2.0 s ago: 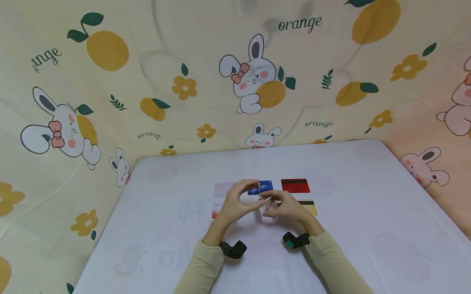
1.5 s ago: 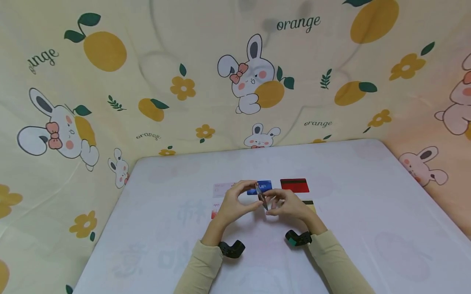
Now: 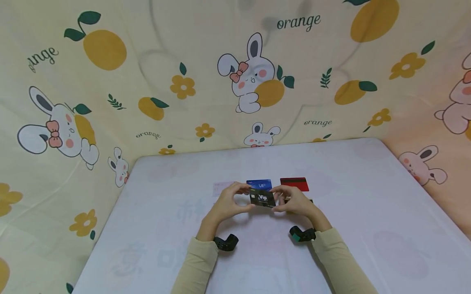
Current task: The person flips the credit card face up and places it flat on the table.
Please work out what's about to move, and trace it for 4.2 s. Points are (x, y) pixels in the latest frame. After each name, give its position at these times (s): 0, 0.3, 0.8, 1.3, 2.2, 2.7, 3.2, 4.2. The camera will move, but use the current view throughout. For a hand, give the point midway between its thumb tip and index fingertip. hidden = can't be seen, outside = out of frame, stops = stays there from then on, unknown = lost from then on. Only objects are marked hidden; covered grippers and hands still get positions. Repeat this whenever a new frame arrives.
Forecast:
black VIP card: (262, 198) (262, 199) (262, 200) (262, 201) (262, 206) stops
left hand: (256, 197) (256, 198) (256, 202) (256, 204) (256, 208) stops

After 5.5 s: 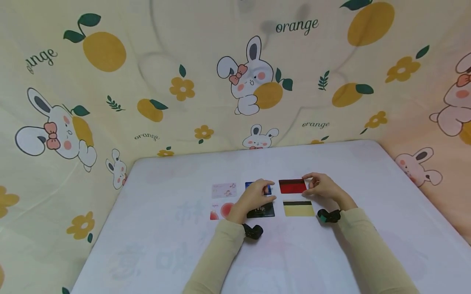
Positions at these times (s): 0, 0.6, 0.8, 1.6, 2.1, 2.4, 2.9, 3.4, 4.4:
left hand: (280, 191) (283, 188) (284, 187) (288, 185) (287, 183) (287, 184) (288, 185) (290, 184) (297, 181)

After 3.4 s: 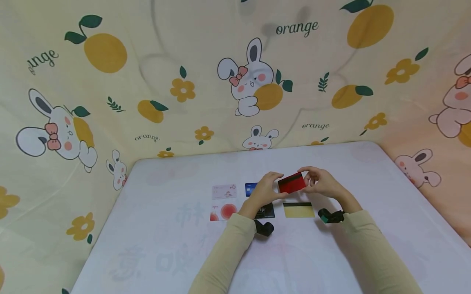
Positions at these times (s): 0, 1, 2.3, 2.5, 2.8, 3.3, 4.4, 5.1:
red VIP card: (291, 183) (289, 183) (291, 178) (291, 176) (292, 172) (291, 173) (289, 172) (293, 177)
left hand: (290, 185) (297, 182) (300, 177) (300, 175) (300, 170) (297, 171) (292, 171) (290, 175)
right hand: (304, 181) (299, 182) (294, 188) (292, 187) (292, 184) (293, 184) (298, 181) (305, 179)

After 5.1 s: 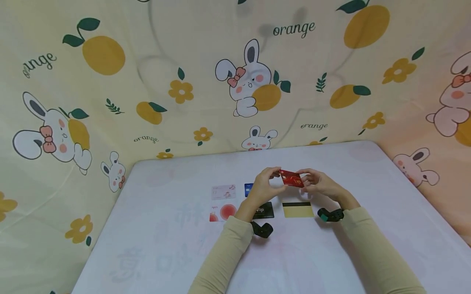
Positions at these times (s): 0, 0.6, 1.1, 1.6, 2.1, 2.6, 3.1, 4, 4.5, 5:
red VIP card: (292, 179) (292, 182) (292, 184) (292, 185) (291, 186) stops
left hand: (289, 177) (286, 182) (286, 185) (286, 186) (286, 187) (285, 188) (286, 190) (286, 188) (286, 190) (292, 202)
right hand: (304, 181) (305, 183) (305, 183) (306, 183) (305, 185) (305, 186) (305, 187) (305, 187) (307, 187) (310, 196)

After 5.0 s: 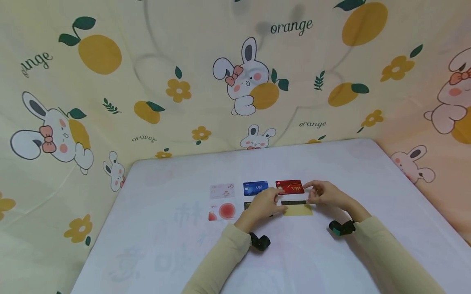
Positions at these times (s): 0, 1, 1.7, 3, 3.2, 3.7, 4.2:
right hand: (309, 194) (309, 205) (309, 206) (310, 206) stops

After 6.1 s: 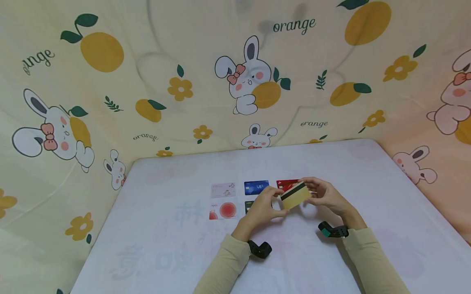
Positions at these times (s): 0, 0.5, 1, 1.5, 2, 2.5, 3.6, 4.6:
left hand: (290, 203) (294, 197) (297, 197) (296, 194) (295, 192) (296, 191) (295, 188) (291, 198)
right hand: (306, 191) (301, 193) (297, 195) (296, 198) (290, 203) (290, 205) (297, 203) (310, 202)

